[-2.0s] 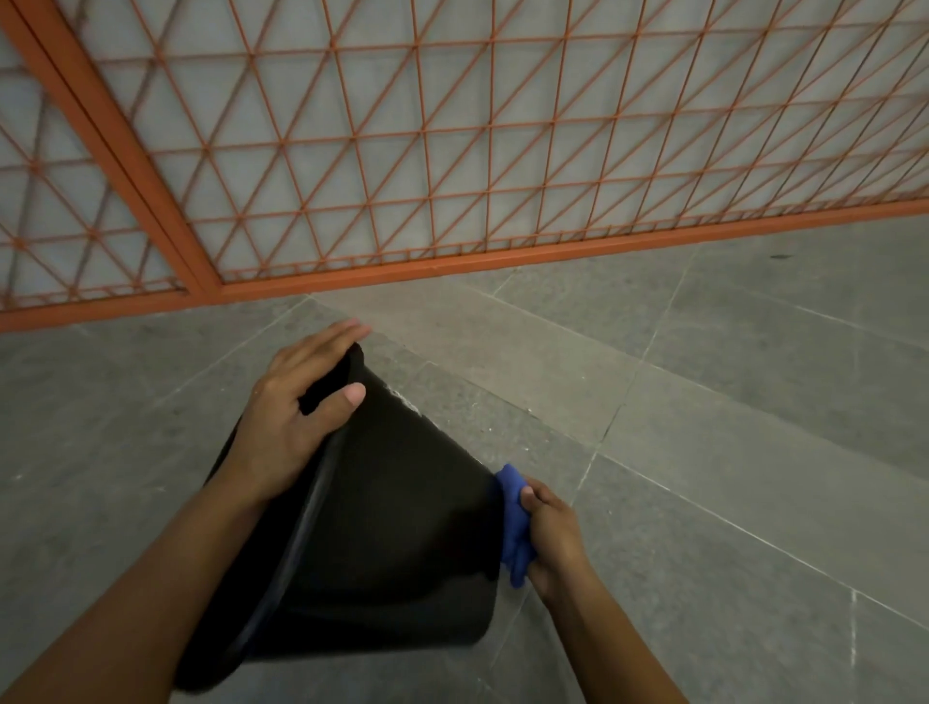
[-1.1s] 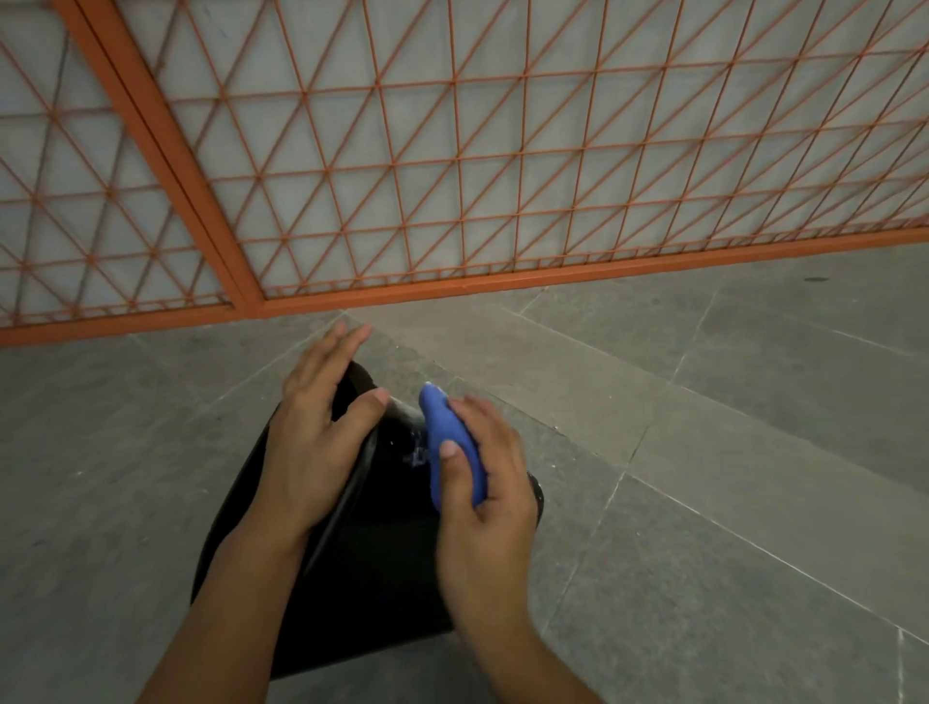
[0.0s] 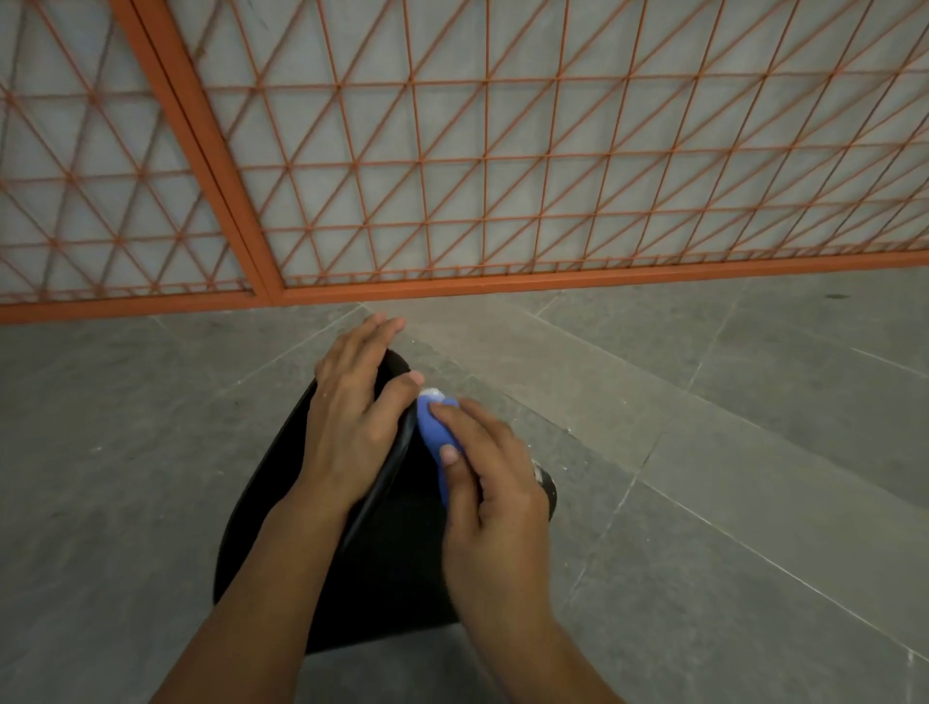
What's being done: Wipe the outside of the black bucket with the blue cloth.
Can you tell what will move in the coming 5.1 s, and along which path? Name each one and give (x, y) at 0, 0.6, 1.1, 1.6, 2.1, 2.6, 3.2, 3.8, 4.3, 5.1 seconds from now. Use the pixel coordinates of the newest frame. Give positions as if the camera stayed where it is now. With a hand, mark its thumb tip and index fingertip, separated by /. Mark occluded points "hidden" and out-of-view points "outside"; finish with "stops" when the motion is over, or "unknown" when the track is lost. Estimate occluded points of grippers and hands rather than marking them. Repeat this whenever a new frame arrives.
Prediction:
black bucket: (385, 523) (385, 517) (387, 516) (386, 512) (384, 512) (387, 497) (384, 495) (392, 508) stops
blue cloth: (440, 435) (440, 433) (468, 455) (462, 441) (502, 479) (478, 509) (461, 459) (516, 483) (514, 474) (554, 493)
left hand: (408, 374)/(406, 311) (395, 373)/(396, 309) (398, 368)/(401, 309) (395, 369)/(400, 311) (398, 363)/(403, 312) (414, 351)/(416, 306) (391, 347)/(399, 308) (401, 370)/(411, 316) (386, 377)/(400, 320) (393, 379)/(408, 319)
right hand: (456, 447)/(436, 401) (458, 444)/(436, 402) (476, 462)/(457, 420) (484, 449)/(459, 414) (501, 489)/(505, 447) (467, 536)/(487, 477) (462, 483)/(459, 433) (521, 485)/(512, 451) (529, 481)/(508, 451) (568, 491)/(549, 465)

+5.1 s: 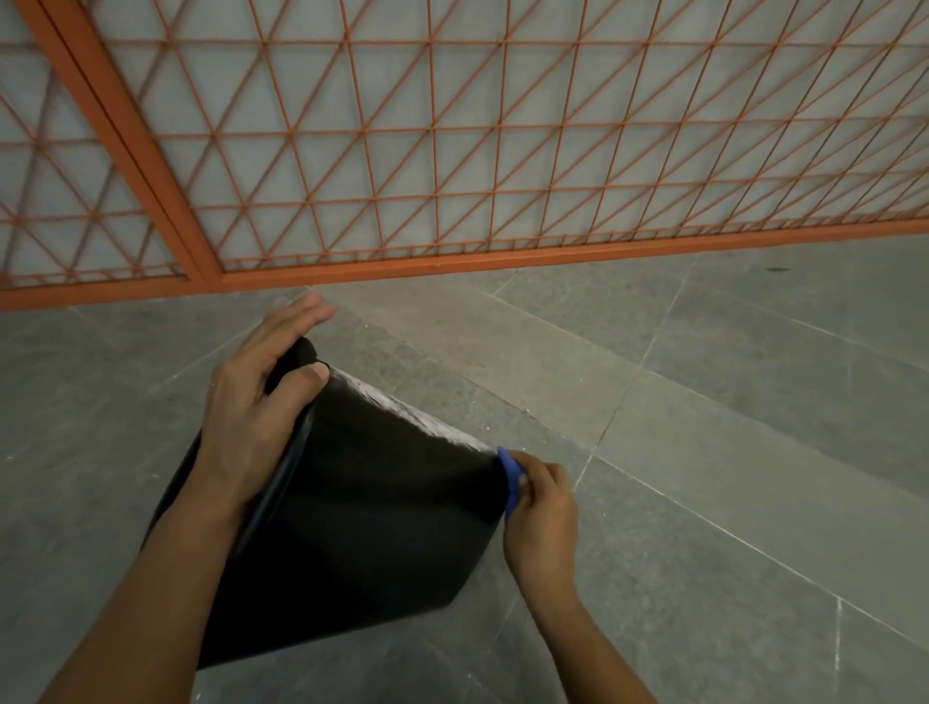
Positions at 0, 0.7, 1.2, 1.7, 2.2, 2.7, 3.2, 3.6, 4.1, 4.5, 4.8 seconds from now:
black bucket: (334, 508) (335, 513) (330, 513) (332, 515) (332, 517) (331, 514) (324, 512) (329, 512) (354, 478) (345, 479) (334, 482)
blue cloth: (509, 476) (498, 481) (459, 458) (457, 479) (422, 446) (422, 449) (378, 449) (498, 461) (513, 542) (502, 469) (395, 480)
left hand: (322, 368)/(341, 301) (336, 376)/(354, 306) (330, 371)/(350, 303) (345, 377)/(364, 309) (342, 373)/(359, 308) (334, 367)/(353, 301) (338, 364)/(359, 299) (311, 362)/(333, 301) (337, 329)/(359, 327) (343, 346)/(336, 287) (332, 346)/(332, 290)
right hand: (523, 473)/(504, 448) (517, 479)/(492, 449) (474, 462)/(452, 425) (470, 467)/(439, 434) (440, 447)/(406, 411) (443, 457)/(418, 405) (385, 464)/(367, 404) (510, 465)/(497, 440) (537, 492)/(510, 472) (488, 474)/(500, 418) (399, 499)/(389, 420)

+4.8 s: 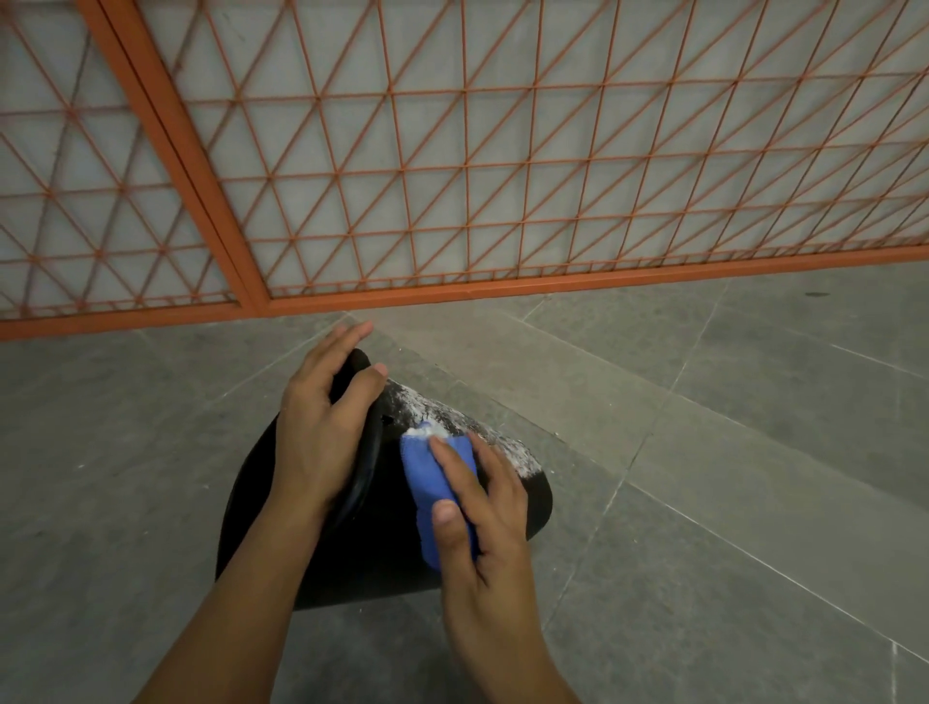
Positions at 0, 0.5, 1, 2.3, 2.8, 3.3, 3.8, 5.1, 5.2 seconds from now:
blue cloth: (436, 491) (423, 497) (471, 451) (410, 484) (446, 480) (435, 454) (418, 448) (423, 437) (447, 431)
left hand: (378, 368)/(379, 318) (382, 374)/(387, 320) (394, 371)/(390, 313) (366, 383)/(377, 328) (365, 380)/(375, 324) (369, 376)/(381, 321) (356, 380)/(370, 326) (378, 371)/(396, 325) (392, 368)/(408, 322)
right hand: (439, 508)/(430, 436) (410, 503)/(430, 430) (459, 438)/(450, 405) (414, 489)/(408, 440) (446, 460)/(469, 411) (487, 412)/(448, 408) (382, 476)/(384, 407) (419, 424)/(404, 378) (440, 422)/(426, 381)

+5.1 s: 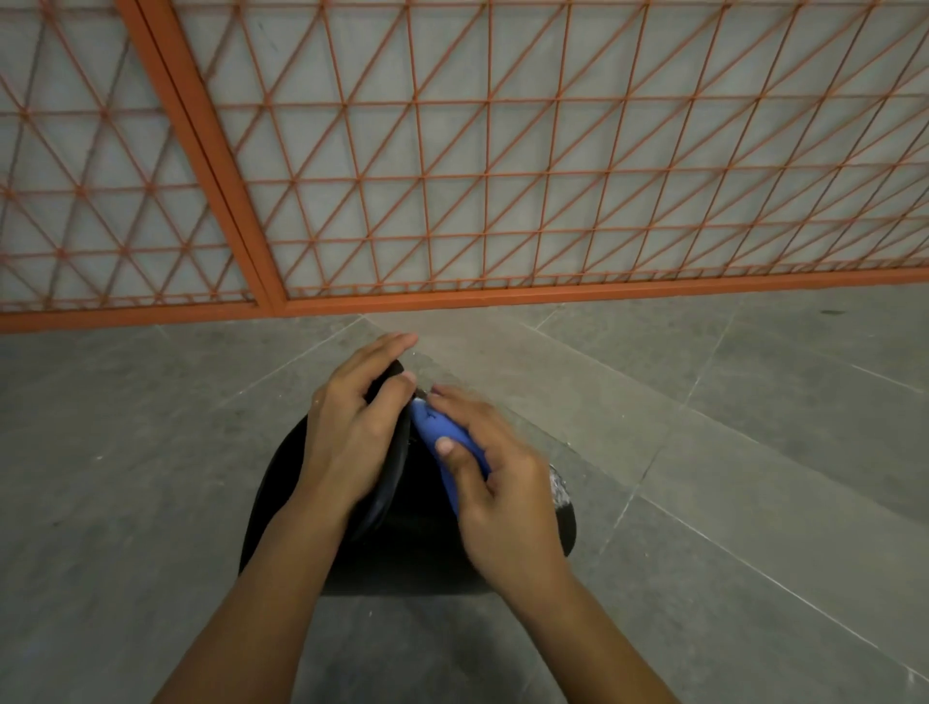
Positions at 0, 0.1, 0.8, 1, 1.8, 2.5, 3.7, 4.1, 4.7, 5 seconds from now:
black bucket: (404, 496) (410, 495) (410, 495) (408, 494) (412, 491) (407, 490) (429, 478) (419, 478) stops
blue cloth: (447, 443) (470, 437) (451, 448) (453, 464) (471, 448) (474, 493) (512, 483) (511, 478) (529, 508) (543, 512)
left hand: (405, 376)/(421, 330) (418, 374)/(432, 328) (414, 376)/(435, 333) (405, 379)/(427, 335) (401, 365)/(421, 326) (403, 374)/(421, 334) (465, 400)/(438, 314) (430, 393)/(411, 315) (423, 392)/(413, 320) (422, 391)/(415, 321)
right hand: (443, 429)/(429, 384) (464, 428)/(450, 387) (445, 439)/(430, 392) (452, 457)/(438, 411) (476, 440)/(459, 405) (472, 488)/(454, 443) (505, 469)/(491, 424) (513, 468)/(494, 437) (523, 487)/(505, 457) (536, 493)/(520, 462)

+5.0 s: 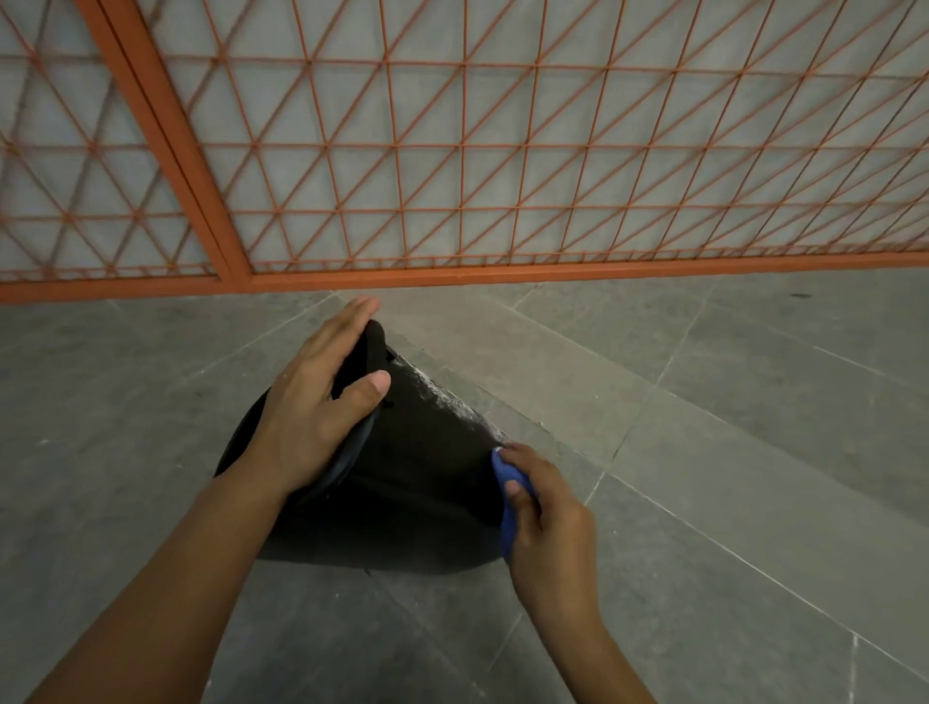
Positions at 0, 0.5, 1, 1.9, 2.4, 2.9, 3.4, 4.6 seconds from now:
black bucket: (380, 462) (378, 462) (374, 465) (399, 477) (370, 485) (378, 476) (383, 482) (368, 481)
blue cloth: (511, 494) (507, 470) (526, 485) (535, 577) (518, 588) (529, 504) (494, 486) (439, 390)
left hand: (382, 370)/(378, 295) (362, 360)/(360, 296) (359, 371)/(358, 304) (322, 388)/(325, 323) (374, 384)/(374, 307) (371, 382)/(367, 298) (387, 401)/(391, 316) (404, 404)/(402, 317)
right hand: (505, 474)/(488, 443) (510, 450)/(497, 424) (525, 469)/(511, 446) (548, 525)/(535, 507) (525, 534)/(506, 526) (527, 479)/(513, 451) (493, 462)/(479, 438) (434, 378)/(419, 353)

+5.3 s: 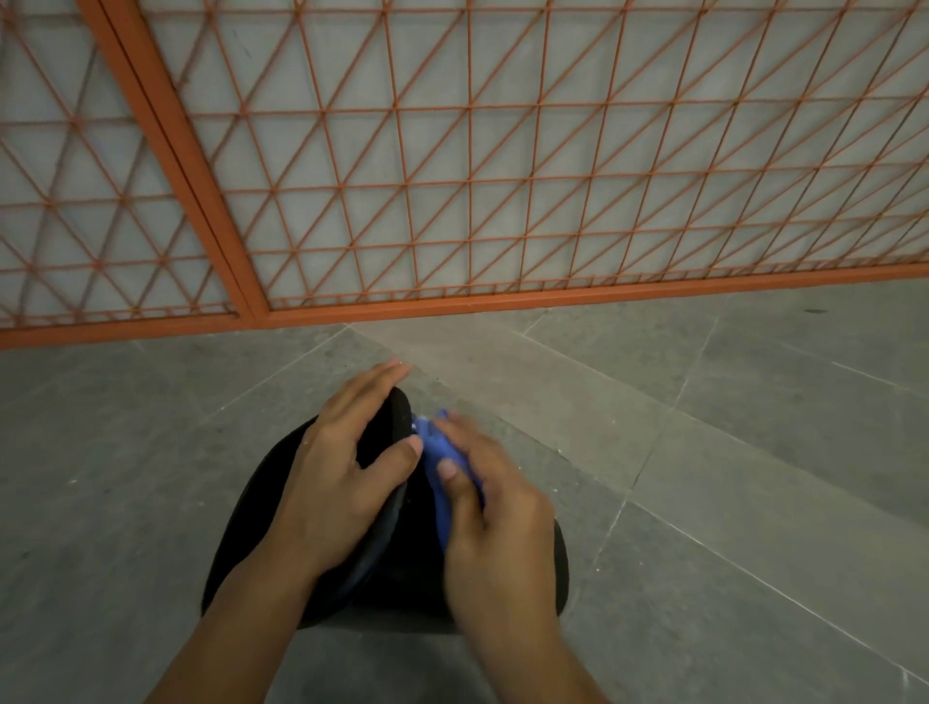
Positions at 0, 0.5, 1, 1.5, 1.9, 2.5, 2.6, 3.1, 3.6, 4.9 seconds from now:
black bucket: (389, 523) (384, 523) (384, 525) (395, 525) (398, 518) (398, 524) (392, 521) (400, 528) (410, 523) (407, 522)
blue cloth: (444, 464) (435, 450) (440, 484) (448, 454) (471, 452) (481, 470) (514, 486) (504, 503) (547, 531) (549, 498)
left hand: (413, 442)/(411, 360) (381, 434)/(386, 360) (375, 426)/(385, 364) (404, 420)/(418, 365) (403, 412)/(406, 353) (395, 417)/(405, 360) (390, 414)/(398, 360) (399, 420)/(413, 365) (391, 422)/(409, 365) (382, 424)/(399, 365)
right hand: (437, 451)/(421, 409) (438, 438)/(425, 406) (444, 477)/(431, 434) (455, 441)/(441, 410) (472, 438)/(460, 407) (487, 468)/(477, 438) (519, 479)/(505, 455) (503, 487)/(488, 462) (546, 482)/(542, 465) (530, 494)/(550, 458)

